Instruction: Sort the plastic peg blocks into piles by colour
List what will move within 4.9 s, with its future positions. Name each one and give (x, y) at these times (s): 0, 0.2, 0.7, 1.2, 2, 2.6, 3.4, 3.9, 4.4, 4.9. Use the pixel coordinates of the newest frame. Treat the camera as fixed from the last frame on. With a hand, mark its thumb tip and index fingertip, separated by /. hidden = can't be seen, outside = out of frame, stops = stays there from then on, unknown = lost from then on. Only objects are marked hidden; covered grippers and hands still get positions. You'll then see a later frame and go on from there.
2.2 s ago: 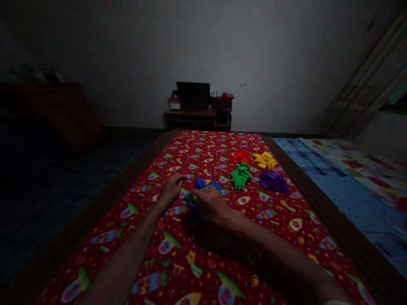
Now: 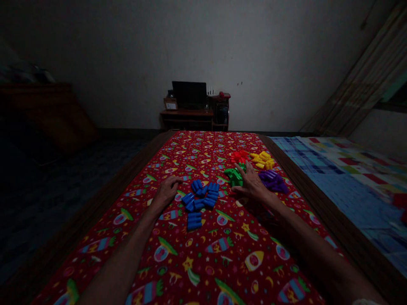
blue peg block: (213, 188) (213, 188) (213, 188) (216, 197) (227, 206) (269, 205) (272, 205) stops
blue peg block: hidden hidden hidden hidden hidden (214, 212) (260, 205) (265, 207) stops
blue peg block: hidden hidden hidden hidden hidden (206, 219) (206, 219) (205, 217) (261, 203) (263, 199)
left hand: (178, 183)/(183, 183) (178, 183)/(183, 183) (178, 182)/(183, 182) (206, 200)/(209, 189) (217, 214)/(221, 201) (185, 199)/(191, 191) (188, 205)/(193, 198) stops
right hand: (232, 188)/(234, 166) (233, 171)/(235, 159) (221, 179)/(217, 172) (215, 203)/(209, 193) (233, 213)/(229, 200) (267, 204)/(266, 199) (258, 208)/(255, 205) (204, 229)/(200, 216) (262, 201)/(261, 204) (201, 214)/(197, 202)

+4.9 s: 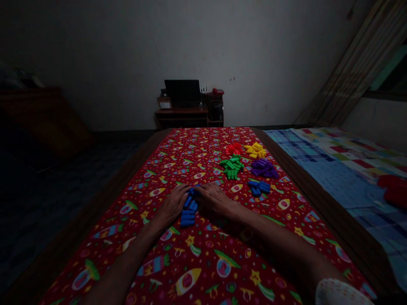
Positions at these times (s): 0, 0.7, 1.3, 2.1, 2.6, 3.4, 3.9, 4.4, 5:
blue four-peg block: (188, 219) (188, 219) (188, 219) (189, 216) (190, 214) (203, 199) (213, 196) (211, 190) (240, 188)
blue peg block: (193, 191) (247, 187) (248, 188) hidden hidden hidden hidden hidden hidden
blue two-peg block: (202, 193) (202, 193) (212, 187) (248, 187) (248, 187) hidden hidden hidden hidden
blue peg block: (193, 206) (193, 206) (193, 206) (215, 198) (260, 189) hidden hidden hidden hidden
blue peg block: (188, 202) (188, 202) (188, 202) (188, 202) (196, 204) (211, 190) (214, 190) (251, 173) (255, 177)
left hand: (186, 194)/(192, 188) (187, 194)/(192, 189) (186, 194)/(190, 189) (219, 199)/(213, 178) (193, 219)/(195, 201) (208, 202)/(208, 185) (216, 197)/(214, 190) (212, 195)/(214, 188) (241, 193)/(242, 182)
right hand: (199, 201)/(195, 191) (251, 191)/(250, 193) (216, 201)/(207, 192) (225, 208)/(217, 194) (261, 186)/(258, 181) (228, 199)/(219, 193) (243, 196)/(236, 188) (255, 176)/(248, 173) (261, 180)/(255, 179)

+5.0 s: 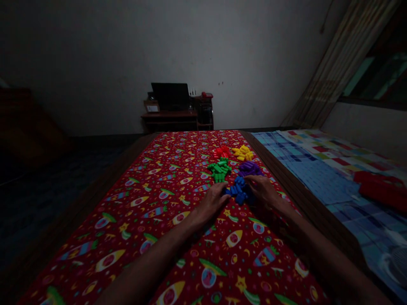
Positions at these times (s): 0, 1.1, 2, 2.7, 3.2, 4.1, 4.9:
bunch of red peg blocks: (222, 152) (222, 152) (222, 152) (222, 152) (222, 152) (169, 174) (160, 175)
bunch of yellow peg blocks: (243, 153) (243, 153) (243, 153) (243, 153) (237, 152) (181, 177) (189, 167)
bunch of green peg blocks: (219, 170) (219, 170) (219, 170) (219, 170) (219, 170) (205, 186) (167, 192)
bunch of purple peg blocks: (250, 169) (250, 169) (250, 169) (250, 169) (250, 169) (220, 176) (184, 185)
bunch of blue peg blocks: (240, 191) (239, 192) (244, 194) (244, 194) (244, 194) (239, 199) (206, 209)
left hand: (228, 197)/(229, 186) (227, 190)/(229, 187) (139, 187)/(143, 183) (137, 187)/(141, 184) (139, 184)/(143, 184) (137, 186)/(142, 183) (212, 224)/(217, 203)
right hand: (248, 183)/(242, 182) (247, 190)/(242, 191) (277, 161)/(272, 166) (274, 158)/(269, 162) (237, 135)/(228, 143) (202, 140)/(194, 148) (189, 179)/(183, 174)

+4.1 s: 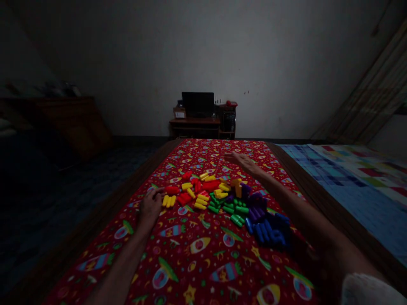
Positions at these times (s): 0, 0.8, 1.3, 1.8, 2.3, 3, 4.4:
bunch of red peg blocks: (193, 188) (183, 188) (180, 190) (171, 187) (169, 185) (173, 192) (164, 186)
bunch of yellow peg blocks: (203, 191) (211, 180) (205, 184) (187, 182) (181, 193) (185, 195) hidden
bunch of green peg blocks: (230, 208) (187, 206) (175, 219) (159, 203) (164, 208) (171, 215) (158, 222)
bunch of purple peg blocks: (254, 203) (207, 203) (196, 206) (156, 216) (182, 206) hidden hidden
bunch of blue peg blocks: (270, 230) (226, 233) (209, 209) (194, 204) (179, 226) (170, 238) (164, 208)
left hand: (159, 194)/(164, 190) (239, 264)/(246, 235) (242, 243)/(243, 231) (199, 220)/(204, 208) (157, 209)/(151, 194) (176, 182)/(180, 182) (147, 203)/(149, 192)
right hand: (233, 154)/(221, 160) (213, 196)/(205, 187) (245, 175)/(241, 175) (196, 175)/(197, 185) (183, 171)/(182, 178) (192, 235)/(185, 203) (184, 201)/(177, 195)

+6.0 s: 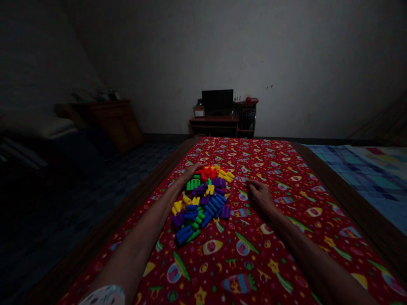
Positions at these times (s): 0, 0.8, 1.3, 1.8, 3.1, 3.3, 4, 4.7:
bunch of red peg blocks: (207, 173) (244, 184) (256, 184) (242, 172) (263, 177) (267, 177) (248, 180) (246, 181)
bunch of yellow peg blocks: (207, 188) (216, 195) (232, 182) (231, 188) hidden hidden hidden hidden
bunch of green peg blocks: (197, 202) (223, 199) (237, 185) (256, 181) (253, 182) (261, 189) (256, 198) (260, 197)
bunch of purple peg blocks: (205, 199) (218, 214) (238, 204) (241, 198) (241, 199) (241, 202) (235, 200) (228, 197)
bunch of blue peg blocks: (205, 216) (205, 235) (244, 221) (245, 213) (239, 217) (241, 219) (241, 222) (241, 227)
left hand: (210, 170)/(209, 167) (181, 191)/(188, 183) (243, 242)/(238, 199) (193, 188)/(193, 177) (251, 160)/(252, 164) (261, 174)/(260, 179) (258, 210)/(253, 212) (251, 200)/(250, 197)
right hand: (249, 184)/(245, 183) (273, 175)/(267, 174) (276, 175)/(269, 175) (278, 174)/(272, 174) (277, 174)/(268, 175) (278, 172)/(268, 173) (258, 179)/(256, 181) (252, 185)/(256, 186)

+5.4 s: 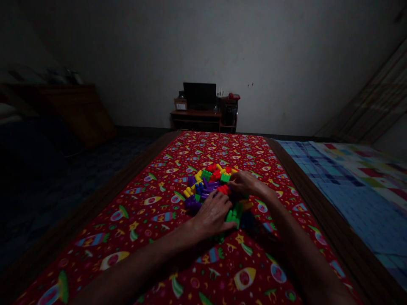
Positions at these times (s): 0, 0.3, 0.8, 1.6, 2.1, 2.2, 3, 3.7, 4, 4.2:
bunch of red peg blocks: (218, 175) (218, 175) (218, 175) (218, 175) (225, 174) (223, 174) (227, 173) stops
bunch of blue peg blocks: (212, 213) (211, 213) (211, 213) (211, 213) (217, 194) (215, 190) (209, 199) (204, 205) stops
green three-peg block: (232, 219) (217, 231) (217, 231) (217, 231) (230, 220) stops
yellow peg block: hidden hidden hidden hidden hidden hidden (235, 171) (239, 172) (256, 165) (265, 165)
left hand: (236, 224)/(229, 210) (222, 200)/(222, 196) (215, 190)/(216, 187) (196, 231)/(196, 188) (220, 199)/(223, 182) (216, 188)/(217, 173) (213, 189)/(214, 173) (198, 172)/(204, 173) stops
right hand: (228, 184)/(231, 188) (223, 194)/(227, 198) (225, 178)/(225, 182) (245, 203)/(241, 183) (233, 196)/(227, 182) (234, 188)/(230, 175) (238, 181)/(234, 172) (241, 172)/(237, 170) (256, 163)/(255, 165) (269, 162)/(267, 165)

